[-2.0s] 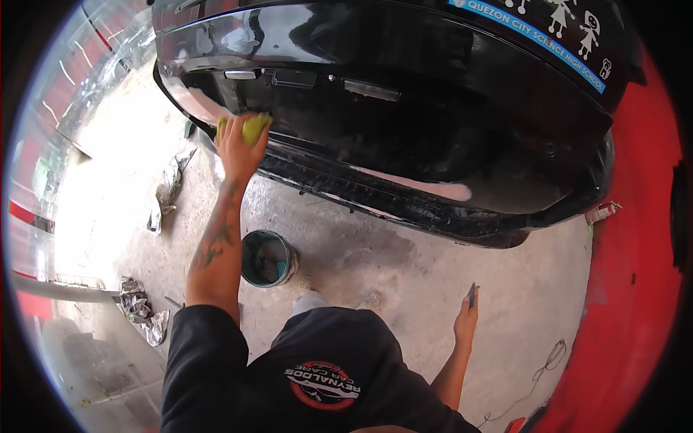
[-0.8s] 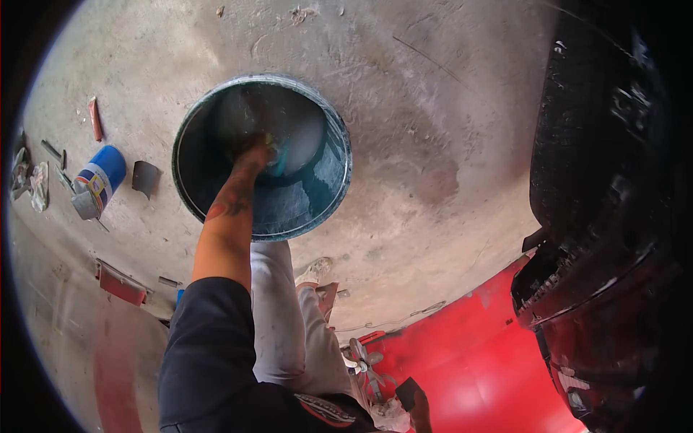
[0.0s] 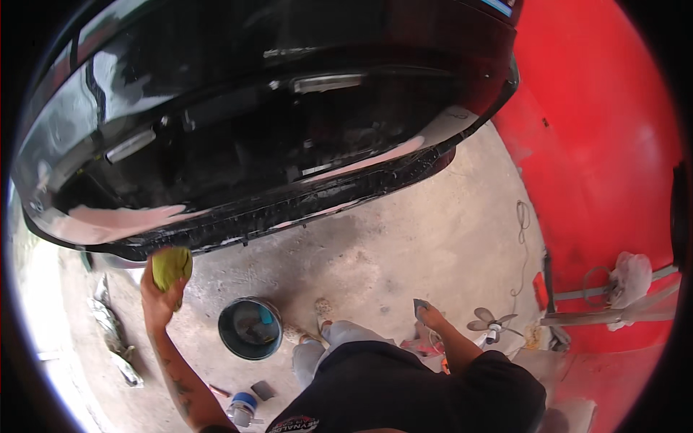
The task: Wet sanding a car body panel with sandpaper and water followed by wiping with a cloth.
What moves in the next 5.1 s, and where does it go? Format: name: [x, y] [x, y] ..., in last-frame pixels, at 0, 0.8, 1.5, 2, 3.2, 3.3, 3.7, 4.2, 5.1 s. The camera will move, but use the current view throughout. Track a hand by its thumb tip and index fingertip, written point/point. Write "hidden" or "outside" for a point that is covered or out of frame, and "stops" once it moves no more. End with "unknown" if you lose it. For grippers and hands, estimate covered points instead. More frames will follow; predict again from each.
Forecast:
yellow-green cloth: [171, 266] [412, 17] [334, 1] [398, 14] [402, 19] [411, 26] [400, 15] [410, 24] [409, 25]
dark gray sandpaper piece: [420, 309] [398, 297] [341, 113] [330, 100] [421, 91] [425, 95] [385, 97] [361, 117] [345, 145]
left hand: [182, 276]/[170, 248] [392, 10]/[434, 5] [326, 6]/outside [385, 12]/[426, 15] [394, 15]/[433, 17] [405, 23]/[441, 24] [392, 18]/[417, 13] [403, 22]/[439, 22] [404, 26]/[432, 19]
right hand: [417, 307]/[417, 300] [398, 295]/[404, 284] [307, 113]/[344, 96] [297, 109]/[329, 84] [377, 82]/[417, 74] [380, 80]/[421, 79] [338, 96]/[380, 88] [310, 117]/[351, 102] [313, 141]/[347, 131]

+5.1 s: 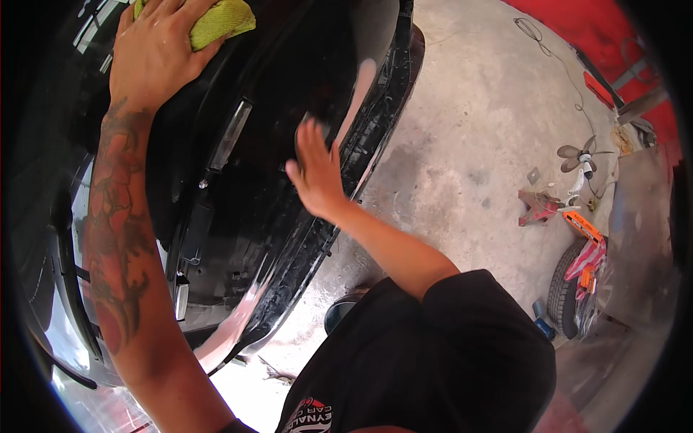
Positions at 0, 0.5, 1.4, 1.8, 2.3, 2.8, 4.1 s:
yellow-green cloth: [217, 23] [214, 23] [216, 24] [224, 20] [222, 21] [202, 28] [213, 31]
dark gray sandpaper piece: [314, 131] [325, 108] [330, 20] [301, 63] [269, 119] [273, 77] [267, 123]
right hand: [288, 157]/[305, 119] [298, 128]/[315, 90] [290, 62]/[309, 23] [257, 106]/[274, 63] [237, 163]/[247, 117] [255, 103]/[274, 59] [243, 161]/[253, 114]

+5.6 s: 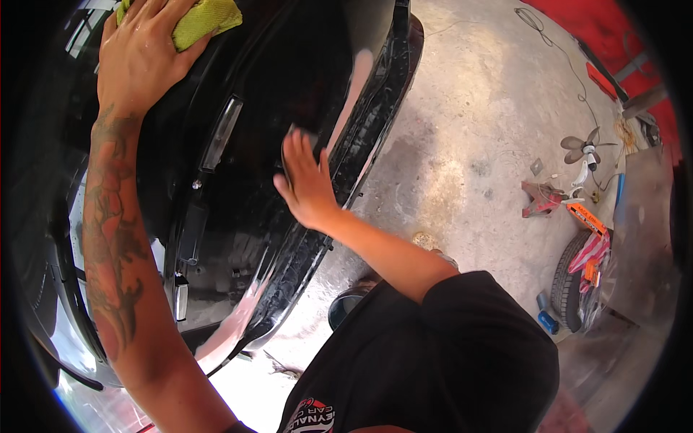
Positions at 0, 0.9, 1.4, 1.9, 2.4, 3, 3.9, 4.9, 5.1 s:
yellow-green cloth: [201, 21] [210, 16] [209, 17] [204, 16] [209, 18] [211, 16] [218, 19] [195, 24] [208, 17]
dark gray sandpaper piece: [301, 144] [323, 118] [341, 45] [325, 12] [328, 9] [330, 18] [266, 132] [287, 93] [294, 106]
left hand: [206, 29]/outside [201, 18]/outside [200, 17]/outside [199, 16]/outside [198, 19]/outside [204, 16]/outside [222, 23]/outside [200, 30]/[198, 1] [196, 19]/outside
right hand: [277, 165]/[295, 123] [295, 139]/[314, 100] [316, 70]/[333, 35] [309, 32]/outside [311, 24]/outside [299, 40]/outside [242, 176]/[249, 128] [255, 126]/[275, 83] [264, 138]/[283, 97]

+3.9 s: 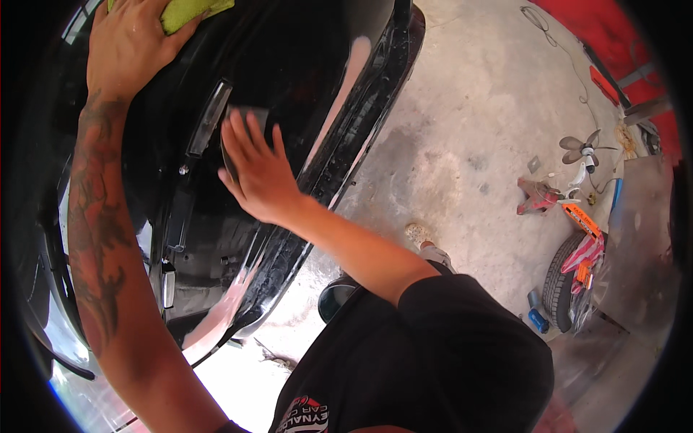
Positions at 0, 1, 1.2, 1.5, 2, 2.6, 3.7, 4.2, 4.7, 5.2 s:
yellow-green cloth: [193, 11] [169, 18] [183, 10] [181, 10] [185, 9] [183, 11] [180, 11] [184, 8] stops
dark gray sandpaper piece: [246, 124] [267, 83] [275, 96] [293, 67] [301, 88] [308, 94] [309, 63] [300, 56] [297, 3] [315, 34]
left hand: [198, 14]/outside [174, 24]/outside [171, 13]/outside stops
right hand: [222, 170]/[228, 120] [234, 118]/[255, 74] [244, 131]/[264, 88] [259, 95]/[284, 59] [269, 113]/[293, 79] [277, 115]/[300, 79] [293, 96]/[293, 59] [284, 93]/[281, 57] [259, 24]/outside [277, 62]/[300, 24]

